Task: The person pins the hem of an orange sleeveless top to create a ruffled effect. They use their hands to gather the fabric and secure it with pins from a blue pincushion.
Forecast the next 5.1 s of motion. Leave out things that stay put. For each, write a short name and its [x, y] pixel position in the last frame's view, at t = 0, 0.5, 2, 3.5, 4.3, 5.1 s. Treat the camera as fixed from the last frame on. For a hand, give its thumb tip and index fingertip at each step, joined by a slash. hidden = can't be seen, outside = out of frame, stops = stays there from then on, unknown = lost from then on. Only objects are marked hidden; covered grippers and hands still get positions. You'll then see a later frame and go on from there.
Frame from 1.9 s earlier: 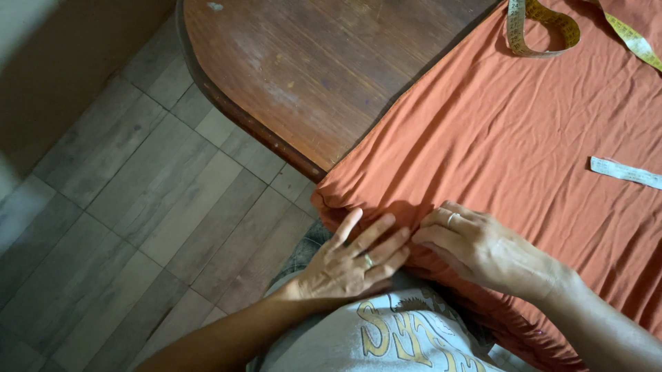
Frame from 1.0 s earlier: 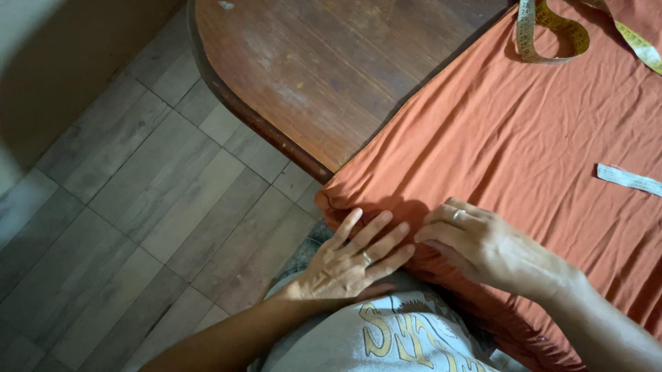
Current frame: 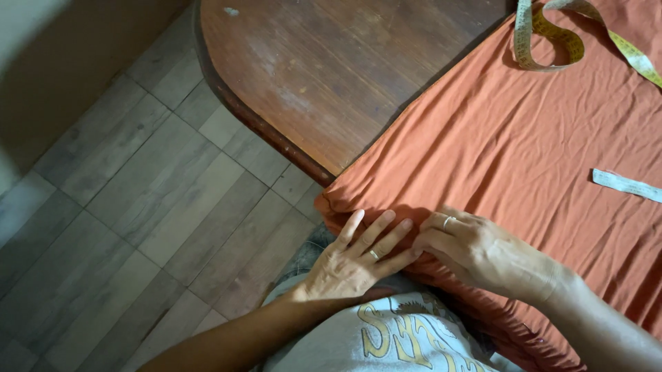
orange sleeveless top: [533, 160] [525, 163] [517, 162] [502, 158] stops
small white tailor's chalk: [407, 238] [401, 235] hidden hidden [371, 205] [355, 207]
left hand: [399, 268]/[419, 248] [399, 294]/[407, 242] [401, 294]/[405, 229] [385, 285]/[392, 221] [388, 281]/[377, 222] [385, 274]/[380, 215]
right hand: [425, 246]/[417, 249] [409, 237]/[402, 228] [400, 227]/[390, 222] [378, 217]/[371, 211] [377, 211]/[369, 199] [362, 208]/[353, 196]

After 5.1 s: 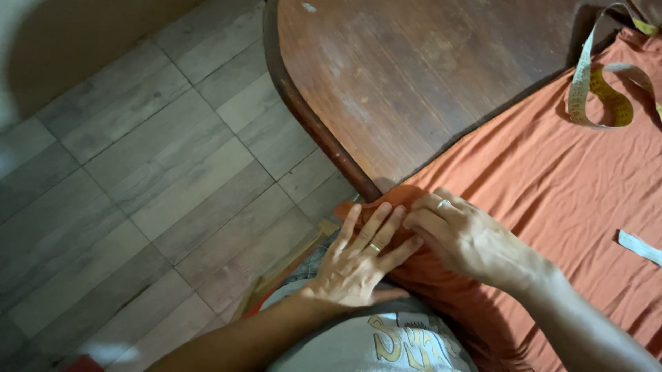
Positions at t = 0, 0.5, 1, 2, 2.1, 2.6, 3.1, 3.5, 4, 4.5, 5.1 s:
orange sleeveless top: [559, 207] [561, 208] [562, 208] [562, 209] [563, 208] [563, 204] [562, 205] [564, 203] [562, 201] [562, 200] [567, 228]
small white tailor's chalk: [408, 227] [428, 226] [405, 226] [398, 214] [396, 212] [389, 208] [414, 214] [405, 220] [423, 223] [422, 239] outside
left hand: [412, 296]/[421, 237] [417, 314]/[426, 249] [416, 314]/[429, 255] [417, 313]/[429, 252] [419, 311]/[429, 252] [421, 312]/[431, 252] [397, 296]/[397, 234] [389, 292]/[413, 230] [393, 298]/[405, 230] [399, 286]/[411, 215] [428, 289]/[438, 210]
right hand: [415, 230]/[406, 216] [437, 231]/[432, 224] [408, 231]/[404, 220] [404, 219]/[397, 210] [402, 215]/[396, 209] [392, 206]/[389, 204] [421, 218]/[416, 213] [412, 220]/[403, 214] [430, 230]/[420, 223] [430, 237]/[421, 237] outside

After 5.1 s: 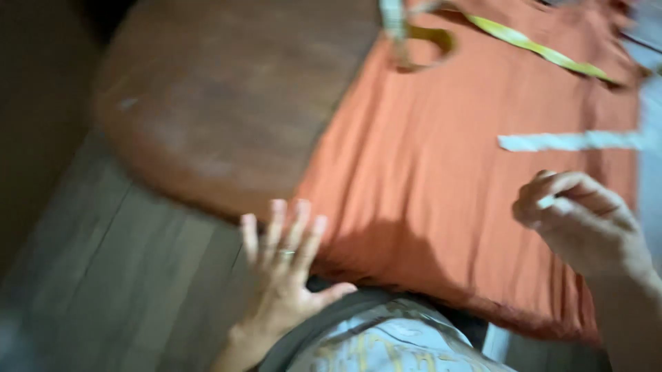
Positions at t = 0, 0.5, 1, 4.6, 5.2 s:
orange sleeveless top: [465, 155] [465, 155] [465, 155] [485, 134] [481, 132]
small white tailor's chalk: [545, 203] outside outside hidden hidden
left hand: [355, 287]/[321, 217] [323, 172]/[303, 115] [275, 144]/[263, 107] [326, 206]/[290, 148] [411, 249]/[427, 187]
right hand: [556, 208]/[545, 201] outside outside [603, 304]/[604, 301] [596, 282]/[610, 277]

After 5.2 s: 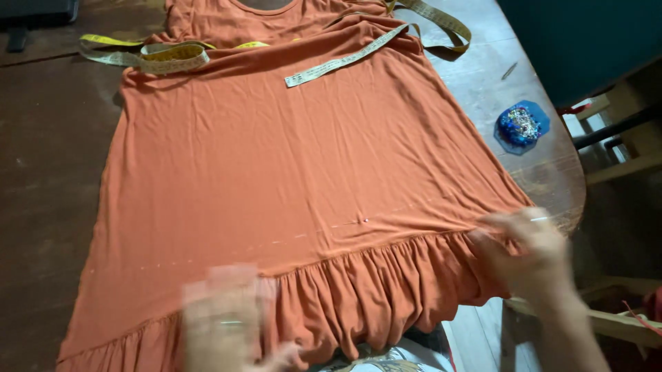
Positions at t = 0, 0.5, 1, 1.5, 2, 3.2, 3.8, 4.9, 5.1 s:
orange sleeveless top: [300, 165] [310, 162] [302, 163] [310, 165] [305, 160] [306, 153] [307, 145] stops
small white tailor's chalk: hidden hidden hidden hidden hidden [502, 201] [529, 182] [544, 163] [544, 163]
left hand: [301, 315]/[270, 257] [346, 360]/[354, 307] [304, 353]/[289, 291] [266, 327]/[232, 282] [317, 334]/[282, 275] [397, 331]/[375, 258] [389, 323]/[359, 260] [361, 283]/[361, 261] [388, 319]/[360, 261]
right hand: [474, 234]/[480, 223] [448, 274]/[452, 249] unknown

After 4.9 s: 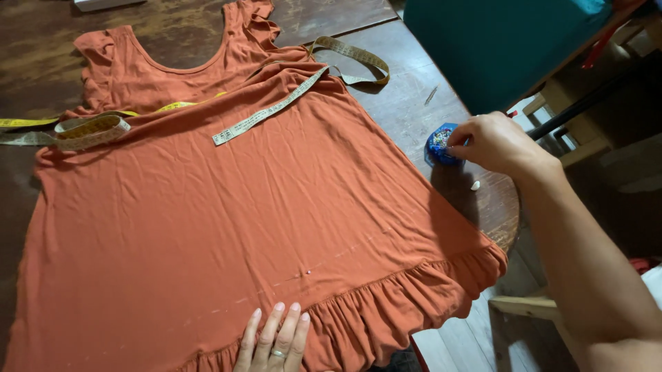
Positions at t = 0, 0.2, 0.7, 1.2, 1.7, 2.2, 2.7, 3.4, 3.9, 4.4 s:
red-headed sewing pin: hidden hidden [448, 147] [474, 135] [437, 183] [432, 184] [420, 191] [416, 191] [414, 191] [426, 187]
left hand: [307, 340]/[305, 316] outside/[305, 315] outside/[305, 313] [358, 365]/[323, 300] [434, 262]/[413, 201] [434, 254]/[413, 198] [427, 250]/[415, 198] [429, 252]/[414, 199] [426, 252]/[411, 204] [429, 252]/[415, 200]
right hand: [455, 150]/[451, 150] [451, 149]/[452, 151] [454, 151]/[458, 154] [478, 140]/[477, 139] [441, 189]/[443, 183] [437, 185]/[440, 182] [431, 192]/[434, 189] [429, 193]/[428, 190] [424, 196]/[418, 187] [433, 190]/[437, 172]

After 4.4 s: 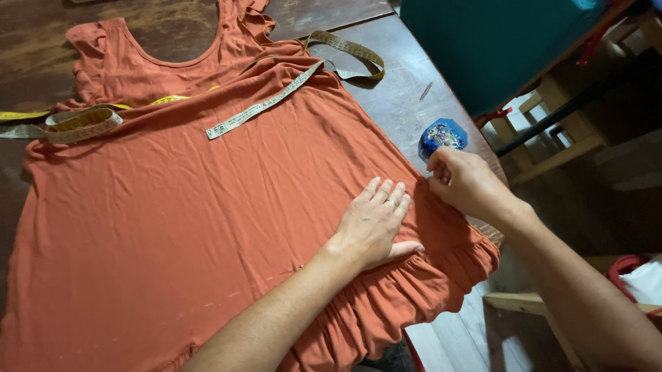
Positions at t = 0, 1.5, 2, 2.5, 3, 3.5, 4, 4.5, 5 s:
sewing pin: hidden [443, 139] [453, 140] [395, 242] [395, 273] [396, 262] [399, 265] [397, 194] [394, 197]
left hand: [422, 248]/[409, 197] [365, 285]/[337, 209] [367, 288]/[342, 215] [385, 253]/[388, 234] [387, 287]/[388, 287] [389, 284]/[405, 245] [395, 271]/[399, 217] [389, 268]/[378, 214] [385, 272]/[374, 216]
right hand: [427, 186]/[431, 169] [445, 139]/[452, 137] [452, 139]/[453, 140] [402, 237]/[403, 237] [402, 285]/[395, 264] [408, 274]/[402, 257] [404, 273]/[399, 263] [404, 197]/[409, 198] [402, 198]/[406, 198]

